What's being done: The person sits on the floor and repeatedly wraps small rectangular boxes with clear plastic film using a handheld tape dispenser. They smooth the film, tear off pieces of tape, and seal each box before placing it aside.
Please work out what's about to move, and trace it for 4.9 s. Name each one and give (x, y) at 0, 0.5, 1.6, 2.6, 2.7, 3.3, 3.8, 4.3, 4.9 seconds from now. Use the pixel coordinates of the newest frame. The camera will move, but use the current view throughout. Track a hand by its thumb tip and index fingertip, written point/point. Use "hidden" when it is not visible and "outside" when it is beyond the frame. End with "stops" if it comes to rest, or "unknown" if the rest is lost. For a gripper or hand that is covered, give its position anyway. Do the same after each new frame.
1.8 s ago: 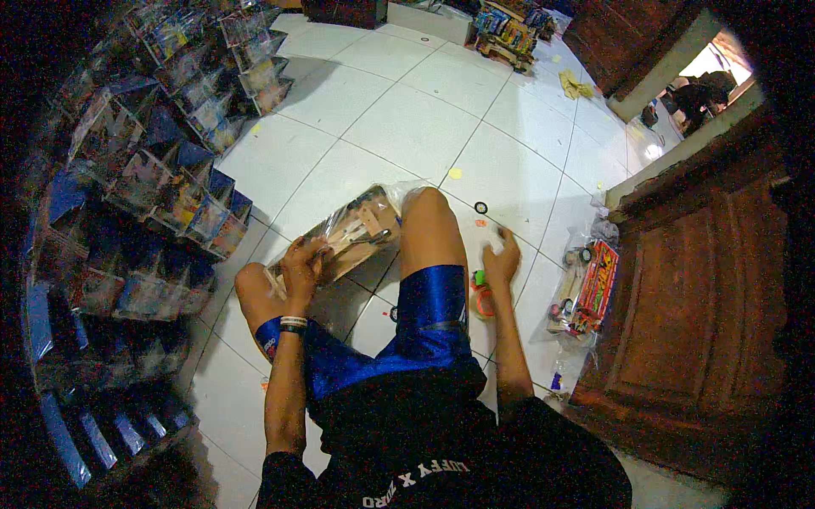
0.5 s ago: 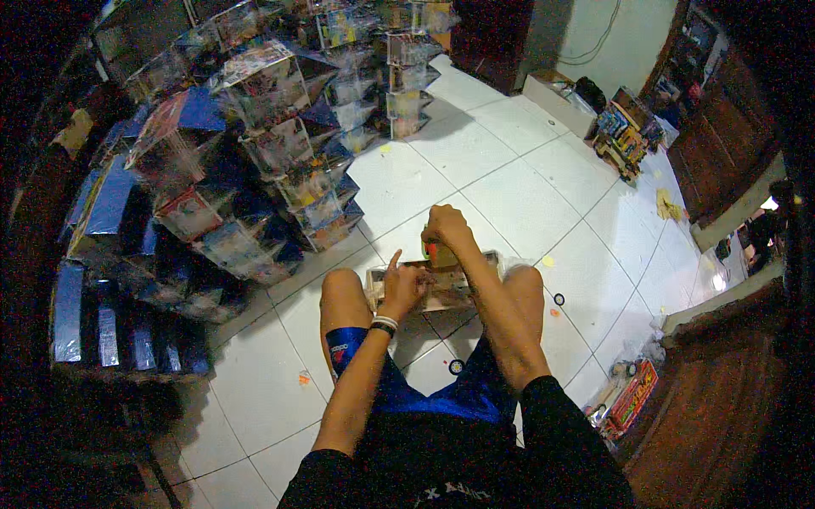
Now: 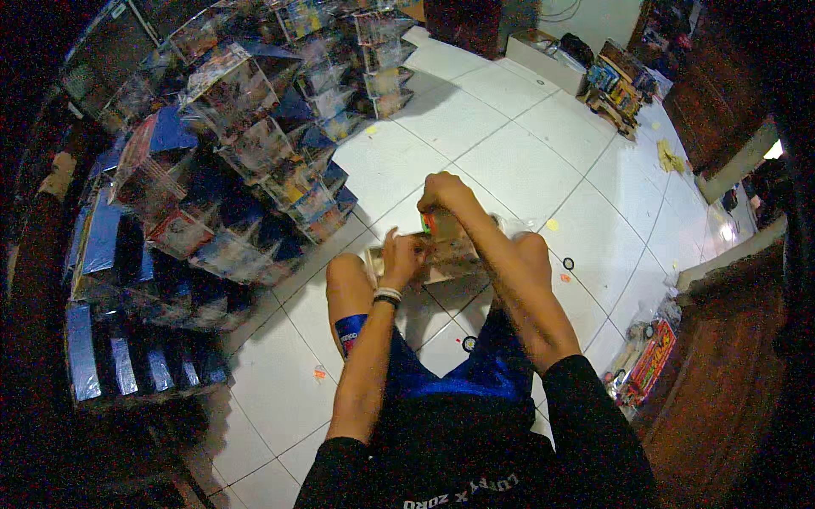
plastic-wrapped wooden toy truck: (430, 261) (436, 232) (449, 246) (448, 246) (447, 246) (451, 245) (455, 252) (455, 242) (449, 231)
green and orange tape dispenser: (437, 223) (438, 365) (453, 188) (445, 204) (447, 211) (460, 310) (463, 300) (520, 329) (565, 351)
left hand: (421, 250)/(422, 243) (417, 223)/(412, 220) (437, 244)/(441, 236) (437, 240)/(438, 236) (438, 237)/(438, 234) (435, 238)/(438, 231) (449, 270)/(456, 227) (457, 243)/(465, 212) (443, 254)/(455, 198)
right hand: (423, 213)/(432, 198) (436, 347)/(441, 340) (445, 171)/(456, 164) (436, 186)/(443, 181) (440, 196)/(445, 188) (460, 331)/(465, 299) (459, 323)/(465, 290) (463, 295)/(459, 287) (570, 351)/(578, 348)

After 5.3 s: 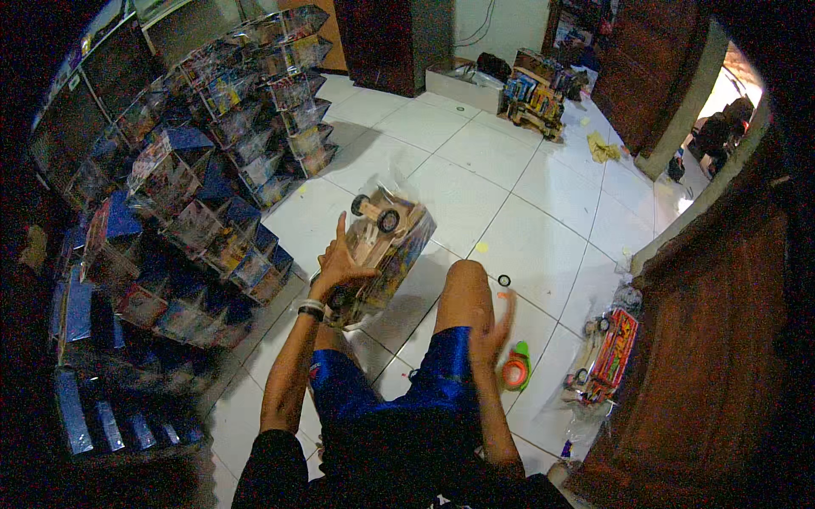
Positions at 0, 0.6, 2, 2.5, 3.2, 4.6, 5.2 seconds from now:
plastic-wrapped wooden toy truck: (379, 257) (406, 289) (345, 340) (351, 344) (346, 346) (407, 359) (336, 364)
green and orange tape dispenser: (516, 369) (516, 369) (516, 369) (516, 369) (516, 369) (310, 341) (409, 328)
left hand: (378, 273)/(340, 211) (357, 354)/(348, 289) (412, 424)/(408, 398) (328, 367)/(325, 356) (303, 327)/(344, 316) (345, 302)/(365, 290) (323, 339)/(348, 307)
right hand: (477, 316)/(507, 298) (438, 291)/(435, 273) (381, 406)/(363, 389) (357, 334)/(354, 327) (495, 277)/(491, 275) (349, 306)/(297, 325) (477, 327)/(418, 321)

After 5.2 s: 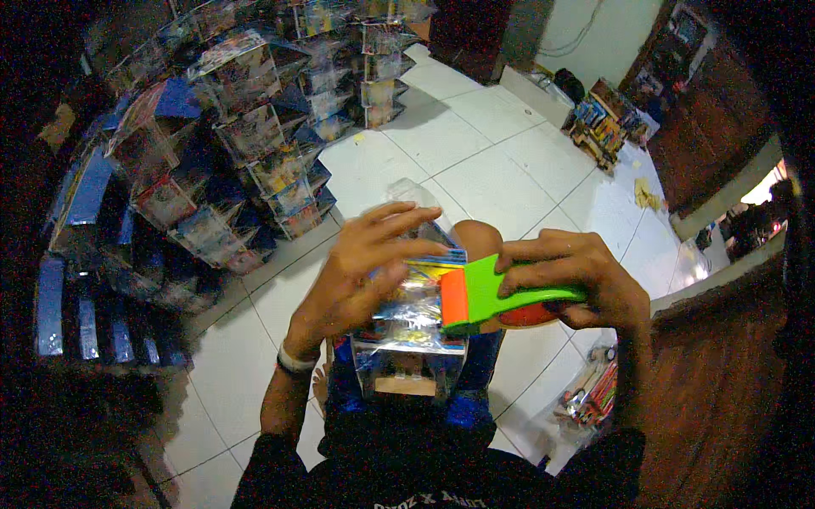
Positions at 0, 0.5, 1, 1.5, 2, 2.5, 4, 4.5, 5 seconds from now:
plastic-wrapped wooden toy truck: (410, 316) (409, 302) (417, 302) (417, 296) (415, 303) (415, 304) (410, 308) (419, 309) (415, 303)
green and orange tape dispenser: (509, 295) (513, 310) (548, 334) (524, 355) stops
left hand: (421, 284)/(442, 259) (452, 353)/(461, 326) (452, 194)/(433, 173) (407, 144)/(401, 121) (429, 192)/(445, 168) (408, 248)/(379, 245) (418, 281)/(397, 265) (442, 371)/(448, 310) (423, 333)/(407, 265)
right hand: (562, 312)/(518, 291) (523, 347)/(498, 339) (556, 339)/(558, 320) (523, 351)/(540, 342) (413, 204)/(401, 191) (411, 185)/(403, 180) (441, 229)/(437, 227) (464, 272)/(468, 232) (448, 289)/(440, 249)

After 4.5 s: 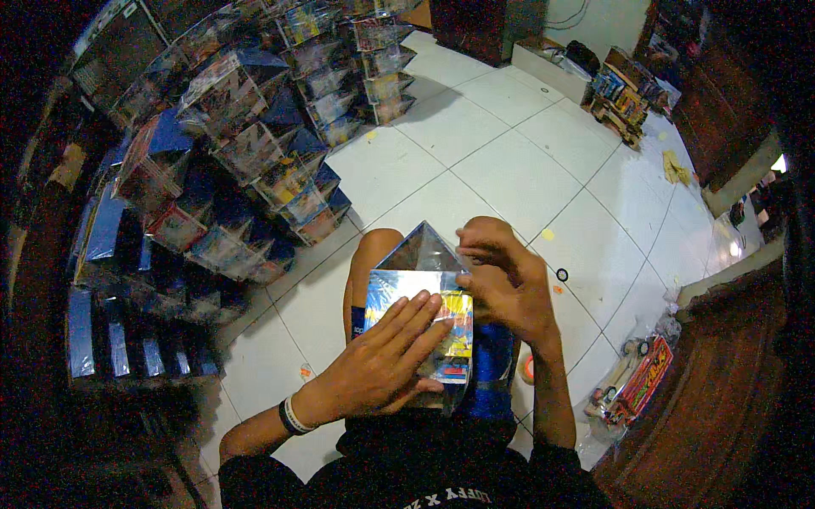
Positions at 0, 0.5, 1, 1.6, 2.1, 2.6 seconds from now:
plastic-wrapped wooden toy truck: (418, 321) (413, 314) (416, 314) (436, 309) (431, 308) (445, 324)
green and orange tape dispenser: (528, 368) (528, 368) (528, 368) (548, 367) (535, 170) (369, 285)
left hand: (440, 387)/(444, 323) (417, 348)/(396, 279) (443, 340)/(419, 248) (513, 362)/(489, 281) (530, 344)/(499, 272) (531, 361)/(507, 289)
right hand: (463, 279)/(463, 236) (445, 300)/(433, 258) (452, 314)/(433, 280) (546, 333)/(554, 327) (547, 171)/(547, 160) (382, 270)/(357, 261)

